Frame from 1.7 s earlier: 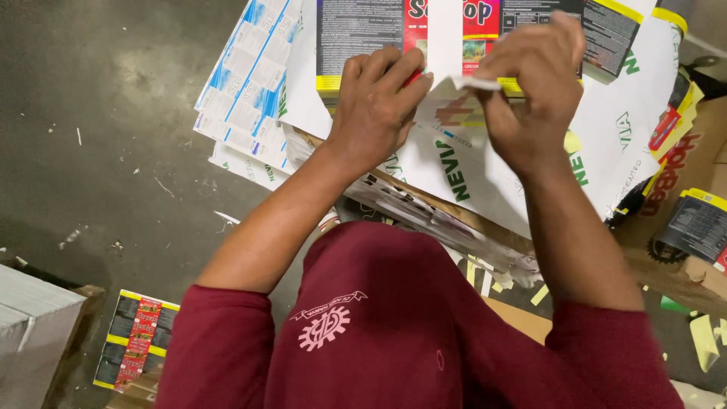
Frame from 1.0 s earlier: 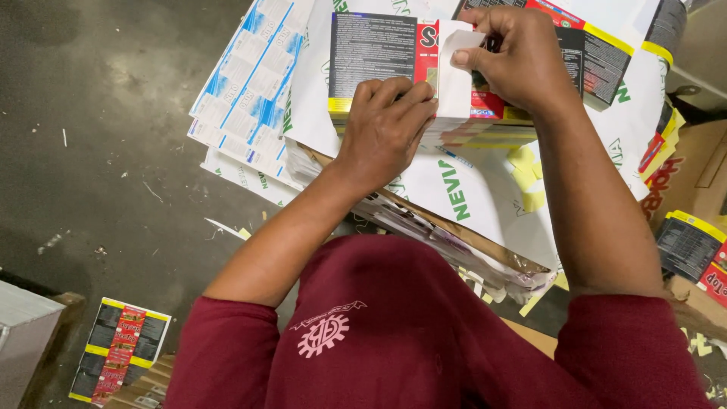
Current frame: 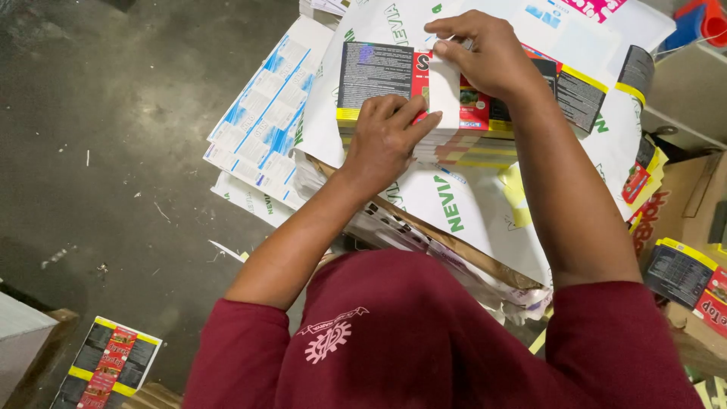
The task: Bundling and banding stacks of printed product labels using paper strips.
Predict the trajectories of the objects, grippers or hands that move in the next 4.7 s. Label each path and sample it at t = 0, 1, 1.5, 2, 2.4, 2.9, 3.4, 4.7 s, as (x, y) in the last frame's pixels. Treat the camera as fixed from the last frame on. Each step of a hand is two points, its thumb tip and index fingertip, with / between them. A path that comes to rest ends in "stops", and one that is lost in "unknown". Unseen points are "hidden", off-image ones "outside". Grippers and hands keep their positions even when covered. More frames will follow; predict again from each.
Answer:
white paper band with yellow backing: (444, 91) (444, 94) (447, 96) (447, 109) (450, 108) (452, 101) (452, 114) (445, 118)
left hand: (408, 140)/(437, 114) (405, 139)/(434, 112) (407, 135)/(436, 110) (410, 135)/(434, 107) (416, 142)/(438, 114) (415, 130)/(440, 108) (423, 140)/(433, 125) (437, 147)/(431, 130)
right hand: (436, 51)/(432, 29) (448, 53)/(444, 35) (460, 68)/(464, 69) (466, 177)/(475, 162) (516, 188)/(525, 172) (458, 139)/(455, 122) (452, 149)/(455, 142) (451, 147)/(462, 135)

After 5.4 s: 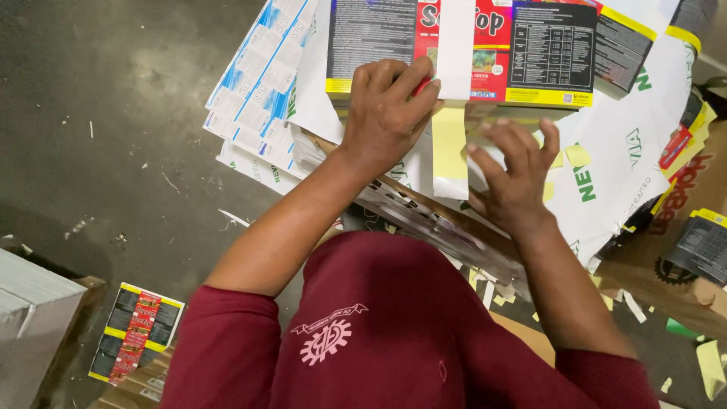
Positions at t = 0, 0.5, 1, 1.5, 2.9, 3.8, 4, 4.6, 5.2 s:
white paper band with yellow backing: (454, 68) (457, 49) (458, 47) (456, 63) (486, 54) stops
long paper strip with yellow backing: hidden hidden hidden hidden (615, 199) (612, 207) (644, 208) (612, 145) (579, 129)
left hand: (436, 106)/(433, 85) (415, 110)/(432, 80) (413, 115)/(427, 80) (421, 122)/(451, 83) (481, 208)/(495, 184) (478, 206)/(492, 189) (483, 206)/(497, 189) (513, 231)/(507, 230) (518, 221)/(514, 220)
right hand: (469, 157)/(471, 148) (481, 25)/(494, 15) (459, 25)/(475, 17) (444, 22)/outside (551, 245)/(555, 244) (566, 241)/(569, 244) (601, 250)/(597, 248) (530, 217)/(521, 206) (527, 223)/(536, 207)

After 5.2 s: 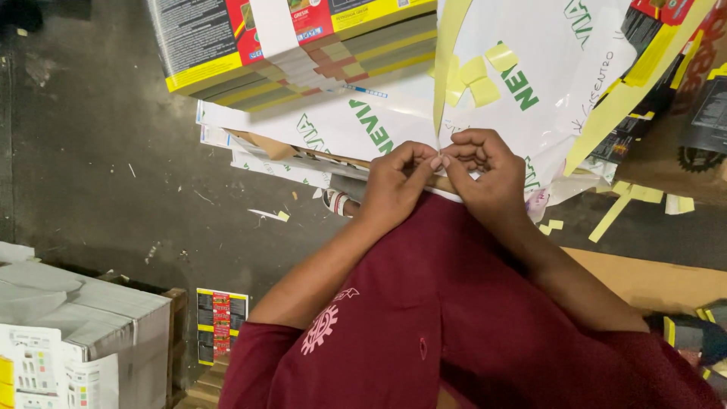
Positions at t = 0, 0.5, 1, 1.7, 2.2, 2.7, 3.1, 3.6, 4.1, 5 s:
long paper strip with yellow backing: (450, 34) (448, 47) (452, 49) (448, 58) (447, 54) (460, 50) outside (276, 19) stops
small yellow backing paper scrap: hidden hidden hidden (436, 157) (435, 153) (553, 116) (529, 89) (500, 55) stops
left hand: (436, 161)/(437, 160) (438, 167)/(438, 162) (437, 164)/(437, 154) (424, 172)/(420, 170) (432, 169)/(432, 165) (452, 137)/(450, 149) (486, 127)/(497, 112) (322, 174)/(333, 171) (283, 171)/(328, 170) (260, 181)/(282, 176)
right hand: (447, 159)/(453, 139) (446, 158)/(459, 140) (450, 152)/(469, 143) (451, 159)/(454, 142) (441, 158)/(438, 151) (562, 117)/(565, 114) (620, 27)/(521, 47) (339, 98)/(332, 59) outside outside

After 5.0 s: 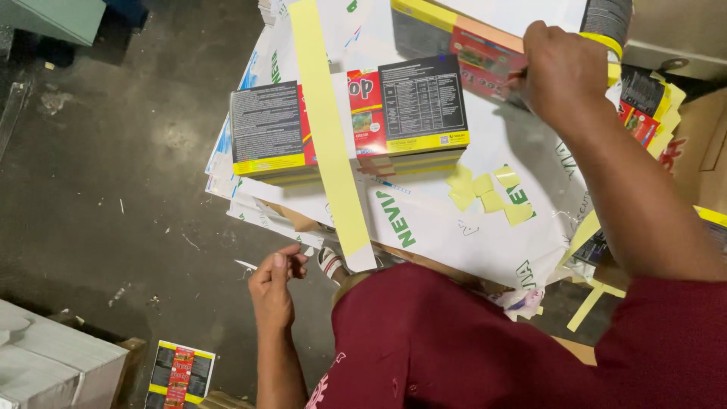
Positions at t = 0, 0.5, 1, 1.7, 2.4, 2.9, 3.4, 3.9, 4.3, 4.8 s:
long paper strip with yellow backing: (323, 125) (323, 125) (316, 168) (187, 257) stops
stack of See Top labels: (491, 55) (460, 60) (411, 69) (315, 125) (324, 114) (322, 99) (326, 114) (315, 105) stops
left hand: (278, 255)/(297, 249) (249, 234)/(230, 214) (326, 186)/(317, 137) (206, 170)/(77, 138) (216, 148)/(166, 106) (211, 155)/(169, 122) (214, 165)/(172, 130) (198, 159)/(186, 139) (198, 143)/(206, 147) (213, 149)/(215, 156)

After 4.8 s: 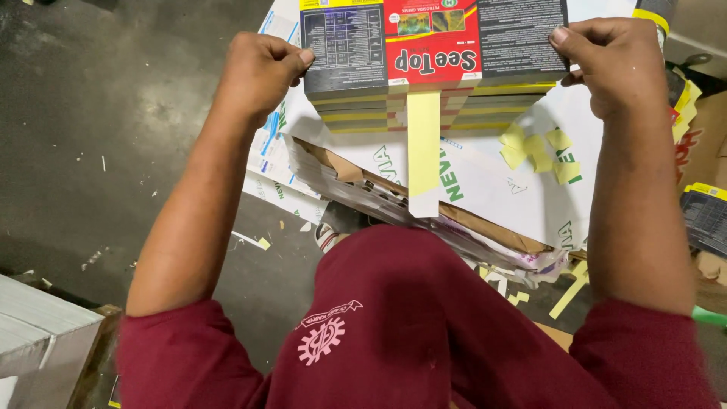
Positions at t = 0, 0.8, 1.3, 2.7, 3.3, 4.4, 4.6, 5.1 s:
long paper strip with yellow backing: (424, 125) (424, 125) (424, 125) hidden (418, 57) stops
left hand: (312, 55)/(307, 66) (413, 86)/(416, 61) (409, 98)/(413, 70) (397, 90)/(402, 68) (402, 90)/(397, 71) (409, 93)/(405, 76) (400, 94)/(403, 75) (396, 94)/(402, 73)
right hand: (558, 39)/(558, 35) (553, 38)/(560, 25) outside unknown

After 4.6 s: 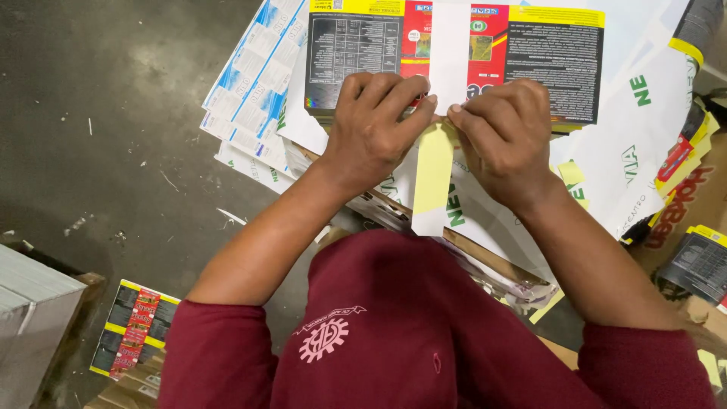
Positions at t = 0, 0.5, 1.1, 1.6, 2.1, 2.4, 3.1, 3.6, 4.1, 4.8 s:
long paper strip with yellow backing: (448, 80) (448, 81) (449, 60) (447, 58) (449, 65) (445, 72) (445, 72) (454, 59) (433, 102) (469, 56)
stack of See Top labels: (453, 61) (453, 61) (453, 61) (453, 61) (453, 61) (453, 61) (453, 61) (456, 59) (435, 107) (474, 57)
pile of banded See Top label bundles: (452, 127) (452, 127) (452, 127) (452, 127) (452, 127) (452, 127) (452, 127) (449, 129) (427, 153) (465, 96)
left hand: (423, 116)/(429, 98) (418, 115)/(428, 95) (413, 113)/(420, 96) (409, 115)/(416, 92) (413, 132)/(430, 99) (414, 143)/(426, 106) (403, 138)/(415, 110) (322, 56)/(343, 71) (317, 57)/(328, 81) (350, 117)/(348, 87)
right hand: (451, 117)/(454, 113) (468, 176)/(475, 183) (456, 29)/(475, 28) (453, 32)/(482, 33) (433, 3)/outside outside (487, 14)/(499, 8) (595, 100)/(567, 100) (580, 170)/(542, 159) (548, 159)/(558, 124)

